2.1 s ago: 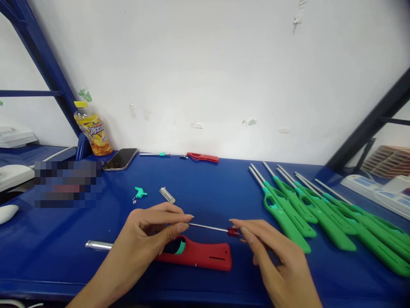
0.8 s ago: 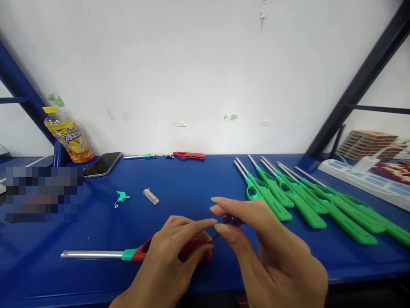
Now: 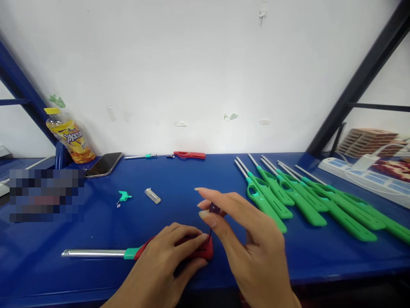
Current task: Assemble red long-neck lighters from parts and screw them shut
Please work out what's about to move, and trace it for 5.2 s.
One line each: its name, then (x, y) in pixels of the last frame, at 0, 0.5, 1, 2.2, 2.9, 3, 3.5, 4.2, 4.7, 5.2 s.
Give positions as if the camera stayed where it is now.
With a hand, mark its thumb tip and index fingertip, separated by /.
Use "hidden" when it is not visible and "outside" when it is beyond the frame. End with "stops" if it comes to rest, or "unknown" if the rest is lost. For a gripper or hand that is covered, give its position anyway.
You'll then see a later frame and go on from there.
red long-neck lighter: (151, 247) (136, 248) stops
small screwdriver with red and clear handle: (212, 219) (187, 210) (189, 210) (188, 214) (191, 206) (195, 202) (212, 217) (205, 219) (199, 218) (198, 218)
left hand: (201, 253)/(212, 241) (188, 248)/(198, 238) (187, 248)/(198, 237) (187, 248)/(196, 235) (187, 247)/(197, 230) (186, 247)/(197, 230) (185, 243)/(193, 228) (185, 244)/(195, 232) (187, 243)/(195, 234) (184, 246)/(195, 234)
right hand: (209, 212)/(197, 193) (175, 195)/(165, 183) (185, 200)/(170, 187) (182, 202)/(166, 190) (187, 195)/(175, 185) (195, 187)/(182, 176) (194, 223)/(197, 229) (188, 228)/(190, 231) (191, 226)/(192, 232) (189, 224)/(191, 232)

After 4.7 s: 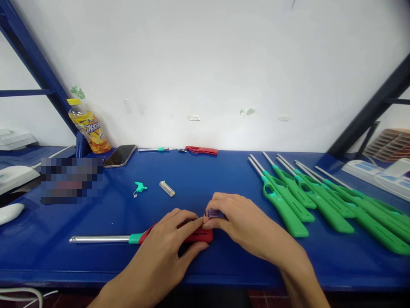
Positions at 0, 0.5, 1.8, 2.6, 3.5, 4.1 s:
small screwdriver with red and clear handle: (215, 214) (214, 213) (216, 204) (219, 206) (215, 203) (218, 211)
right hand: (207, 220)/(208, 227) (205, 218)/(207, 226) (220, 177)/(233, 205) (219, 171)/(223, 203) (200, 199)/(198, 192) (221, 196)/(199, 185)

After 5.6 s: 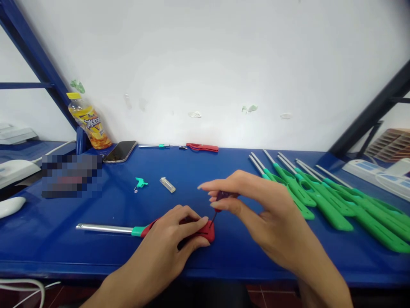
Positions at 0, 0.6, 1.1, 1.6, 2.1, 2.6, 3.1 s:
right hand: (218, 198)/(201, 191) (220, 193)/(203, 186) (222, 191)/(198, 173) (218, 195)/(202, 189) (213, 194)/(202, 190) (214, 198)/(198, 181) (219, 198)/(198, 184)

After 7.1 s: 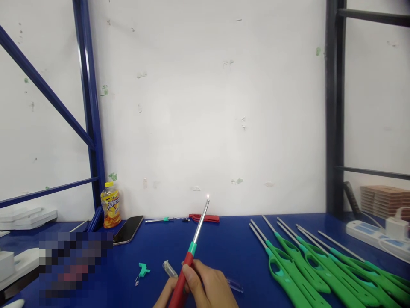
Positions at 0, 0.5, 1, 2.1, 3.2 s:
right hand: (185, 264)/(182, 285) (187, 262)/(183, 283) (188, 263)/(181, 274) (190, 265)/(184, 283) (187, 267)/(181, 285)

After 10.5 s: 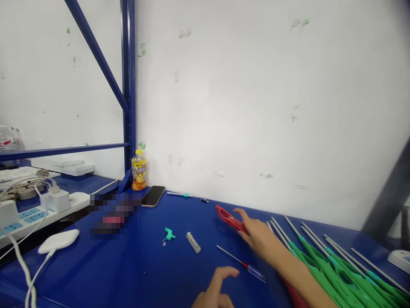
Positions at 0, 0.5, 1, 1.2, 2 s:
red lighter shell half (cover): (233, 222) (227, 276) (263, 246) (265, 249) (257, 258)
red lighter shell half (base): (233, 224) (225, 280) (230, 283) (231, 284) (234, 300)
right hand: (241, 231)/(233, 214) outside/(226, 260) (274, 255)/(259, 241) (274, 251)/(261, 242) (270, 252)/(261, 249)

